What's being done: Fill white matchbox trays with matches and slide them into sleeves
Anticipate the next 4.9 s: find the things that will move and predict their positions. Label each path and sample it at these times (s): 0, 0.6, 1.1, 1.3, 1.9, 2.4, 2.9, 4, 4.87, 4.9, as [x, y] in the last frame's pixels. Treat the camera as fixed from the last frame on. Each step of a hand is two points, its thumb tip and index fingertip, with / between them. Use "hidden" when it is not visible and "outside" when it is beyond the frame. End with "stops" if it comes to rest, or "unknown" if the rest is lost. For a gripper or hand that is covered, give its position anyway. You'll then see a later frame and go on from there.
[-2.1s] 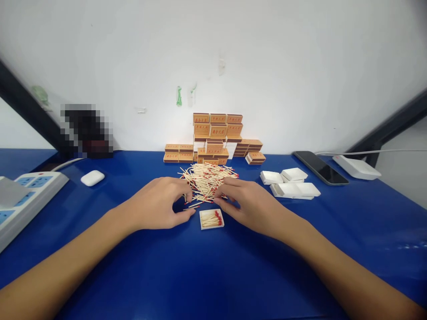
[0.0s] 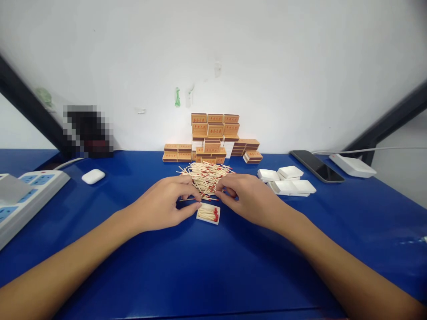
white matchbox tray with matches: [208, 213] [208, 213] [208, 213] [208, 213] [208, 213] [206, 214] [202, 220] [204, 219] [208, 215] [208, 215]
red-tipped wooden match: hidden hidden hidden [201, 200] [191, 202] hidden hidden hidden hidden hidden
left hand: [200, 204]/[202, 206] [187, 197]/[186, 198] [187, 198]/[185, 203] [193, 197]/[189, 200] [186, 194]/[185, 196] [193, 201]/[189, 204] [195, 192]/[190, 196] [198, 229]/[198, 208] [208, 227]/[202, 212] [208, 227]/[202, 212]
right hand: [219, 192]/[222, 198] [215, 200]/[218, 204] [214, 208]/[213, 212] [216, 195]/[215, 199] [207, 201]/[208, 203] [208, 201]/[210, 206] [211, 212]/[214, 217] [209, 199]/[209, 203] [214, 209]/[212, 213] [214, 209]/[213, 213]

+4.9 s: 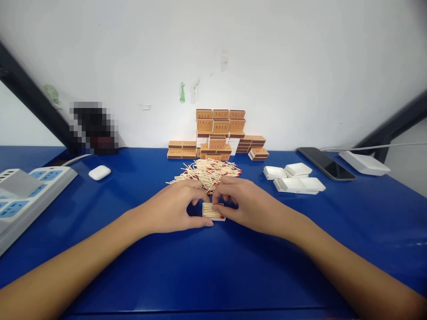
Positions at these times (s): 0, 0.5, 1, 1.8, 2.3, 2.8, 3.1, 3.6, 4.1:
white matchbox tray with matches: [213, 212] [212, 211] [212, 212] [219, 220] [219, 219] [212, 205] [216, 212] [218, 212] [213, 210]
red-tipped wooden match: hidden hidden hidden hidden hidden [216, 189] [216, 193] [220, 206] hidden
left hand: [213, 224]/[207, 209] [212, 223]/[204, 210] [212, 223]/[204, 209] [216, 234]/[211, 216] [217, 232]/[211, 215] [214, 218]/[204, 203] [222, 240]/[203, 219] [217, 230]/[195, 218] [220, 232]/[206, 210]
right hand: [219, 206]/[218, 210] [217, 209]/[216, 211] [217, 208]/[219, 211] [220, 190]/[210, 184] [218, 183]/[216, 188] [218, 186]/[220, 189] [217, 194]/[221, 196] [220, 202]/[220, 202] [218, 195]/[233, 211]

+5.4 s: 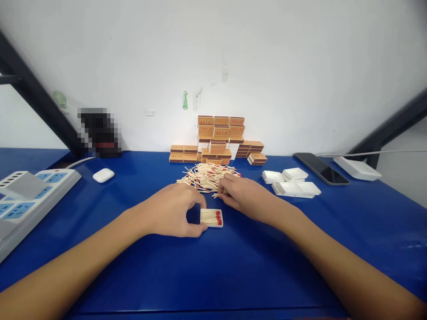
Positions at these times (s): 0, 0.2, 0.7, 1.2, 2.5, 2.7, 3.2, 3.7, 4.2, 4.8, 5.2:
white matchbox tray with matches: [211, 218] [211, 217] [213, 214] [215, 212] [216, 212] [217, 215] [215, 213] [217, 213] stops
red-tipped wooden match: [217, 195] [214, 195] [224, 196] [213, 209] hidden hidden hidden hidden hidden hidden hidden
red-tipped wooden match: hidden hidden hidden hidden [222, 197] [220, 199] [217, 211] hidden hidden hidden hidden
red-tipped wooden match: hidden hidden hidden hidden hidden hidden hidden [226, 197] [225, 210] hidden hidden
left hand: [204, 227]/[204, 216] [204, 225]/[203, 215] [207, 223]/[206, 212] [210, 222]/[202, 212] [211, 221]/[209, 210] [212, 224]/[209, 214] [220, 232]/[201, 217] [220, 230]/[200, 218] [216, 224]/[205, 213] [213, 220]/[205, 210] [213, 221]/[206, 211]
right hand: [220, 194]/[223, 197] [219, 194]/[223, 197] [231, 190]/[234, 194] [218, 209]/[221, 210] [228, 191]/[232, 197] [225, 197]/[228, 201] [226, 206]/[234, 210] [234, 200]/[235, 203] [233, 209]/[237, 213] [238, 194]/[243, 196] [234, 199]/[239, 203]

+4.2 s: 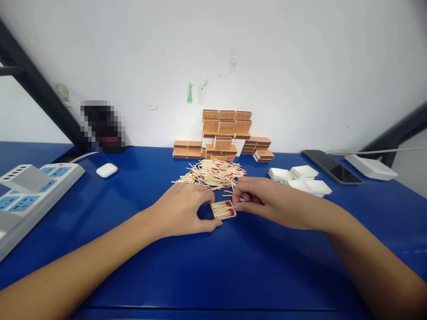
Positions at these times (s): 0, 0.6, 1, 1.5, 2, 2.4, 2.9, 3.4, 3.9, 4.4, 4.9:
red-tipped wooden match: hidden [231, 195] [231, 195] [222, 209] hidden hidden hidden hidden hidden hidden hidden
right hand: [238, 207]/[242, 211] [244, 192]/[249, 194] [239, 197]/[245, 200] [224, 206]/[230, 211] [227, 211]/[234, 216] [227, 209]/[235, 213] [230, 208]/[238, 213] [228, 207]/[237, 212] [228, 208]/[234, 214] [227, 208]/[231, 214] [242, 196]/[242, 198]

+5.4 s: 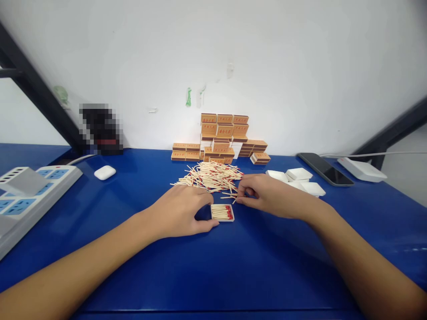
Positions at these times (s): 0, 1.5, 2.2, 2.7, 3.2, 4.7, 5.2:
red-tipped wooden match: [235, 201] [222, 210] hidden hidden hidden hidden hidden
red-tipped wooden match: hidden hidden hidden [243, 197] [242, 196] [227, 213] hidden
left hand: [217, 220]/[207, 212] [217, 222]/[209, 211] [217, 220]/[211, 209] [216, 220]/[209, 210] [217, 219]/[209, 209] [227, 228]/[214, 214] [227, 236]/[212, 222]
right hand: [239, 198]/[245, 201] [229, 210]/[230, 213] [234, 202]/[235, 207] [243, 191]/[248, 193] [246, 195]/[253, 196] [228, 205]/[247, 218] [247, 197]/[252, 200]

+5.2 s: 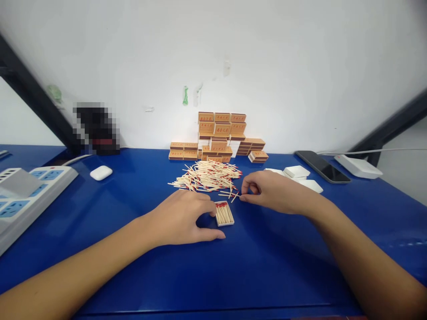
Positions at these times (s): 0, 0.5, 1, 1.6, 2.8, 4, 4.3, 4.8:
red-tipped wooden match: [235, 197] [229, 203] [221, 204] hidden hidden hidden hidden hidden
left hand: [224, 235]/[210, 222] [219, 219]/[210, 209] [219, 220]/[210, 205] [217, 218]/[206, 209] stops
right hand: [244, 196]/[249, 198] [230, 197]/[238, 202] [226, 206]/[230, 212] [227, 210]/[231, 216] [229, 206]/[237, 210] [231, 210]/[235, 214] [232, 205]/[234, 211] [230, 200]/[234, 205]

